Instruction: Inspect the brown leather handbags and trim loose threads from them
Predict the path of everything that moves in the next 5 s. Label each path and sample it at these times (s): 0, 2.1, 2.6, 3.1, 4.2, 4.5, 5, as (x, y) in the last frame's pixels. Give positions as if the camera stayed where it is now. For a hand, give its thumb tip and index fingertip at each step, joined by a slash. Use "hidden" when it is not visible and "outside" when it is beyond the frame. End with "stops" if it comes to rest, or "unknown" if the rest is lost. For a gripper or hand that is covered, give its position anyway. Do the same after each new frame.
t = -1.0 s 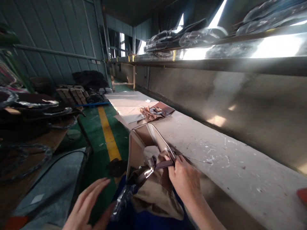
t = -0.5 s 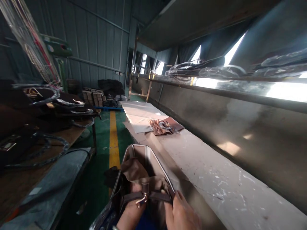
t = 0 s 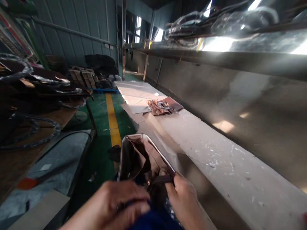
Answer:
brown leather handbag: (144, 169) hidden hidden (159, 198) (151, 201) (151, 204) (150, 204)

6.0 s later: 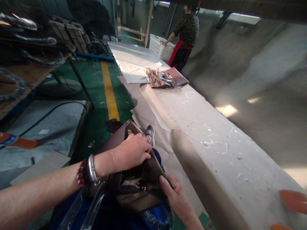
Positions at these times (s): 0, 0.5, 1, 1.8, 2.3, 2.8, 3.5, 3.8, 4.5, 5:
brown leather handbag: (134, 171) (133, 172) (133, 172) (136, 170) (134, 163) (132, 156) (122, 173) (123, 170) (126, 167) (128, 165)
left hand: (149, 155)/(146, 156) (149, 152)/(146, 155) (150, 150)/(153, 141) (149, 151)/(149, 153) unknown
right hand: (160, 177)/(160, 187) (159, 176)/(159, 186) (159, 176)/(157, 186) (159, 169)/(165, 184) unknown

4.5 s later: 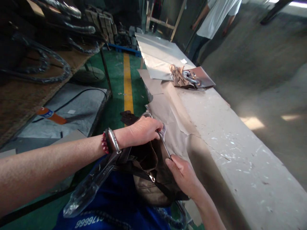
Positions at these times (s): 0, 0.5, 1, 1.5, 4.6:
brown leather handbag: (145, 163) (147, 161) (146, 161) (141, 162) (148, 200)
left hand: (158, 136)/(157, 135) (158, 136)/(156, 136) (156, 135)/(155, 136) (149, 136)/(157, 130) (120, 171)/(133, 179)
right hand: (167, 158)/(174, 171) (165, 162)/(173, 169) (164, 150)/(166, 157) (160, 139)/(160, 149) (187, 216)/(182, 196)

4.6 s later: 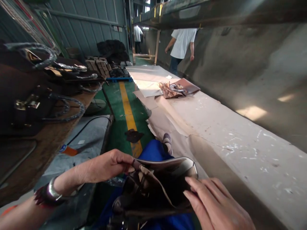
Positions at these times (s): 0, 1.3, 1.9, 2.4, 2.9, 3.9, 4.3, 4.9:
brown leather handbag: (158, 188) (150, 181) (154, 181) (148, 177) (150, 177) (150, 180) (153, 175) (154, 174)
left hand: (133, 171)/(144, 176) (148, 169)/(153, 158) (150, 163)/(154, 163) (147, 158)/(148, 159) (146, 158)/(148, 159) (155, 161)/(154, 162) (151, 155)/(146, 164) (150, 158)/(148, 164)
right hand: (190, 193)/(185, 181) (155, 161)/(153, 169) (153, 162)/(153, 167) (158, 166)/(163, 168) (161, 158)/(161, 164) (160, 156)/(159, 161) (162, 162)/(166, 166) (166, 154)/(167, 160)

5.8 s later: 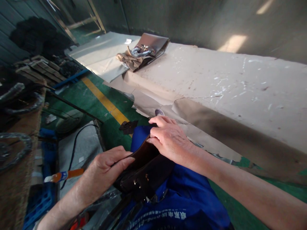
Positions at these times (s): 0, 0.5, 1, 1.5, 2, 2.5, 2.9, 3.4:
left hand: (134, 159)/(135, 168) (143, 155)/(145, 153) (145, 142)/(147, 150) (147, 144)/(148, 151) (147, 144)/(149, 151) (157, 152)/(154, 152) (157, 142)/(167, 142) (159, 144)/(164, 143)
right hand: (148, 139)/(153, 141) (149, 138)/(153, 143) (150, 140)/(155, 142) (156, 136)/(159, 141) (157, 134)/(160, 140) (158, 135)/(161, 140) (162, 140)/(165, 145) (165, 136)/(172, 143)

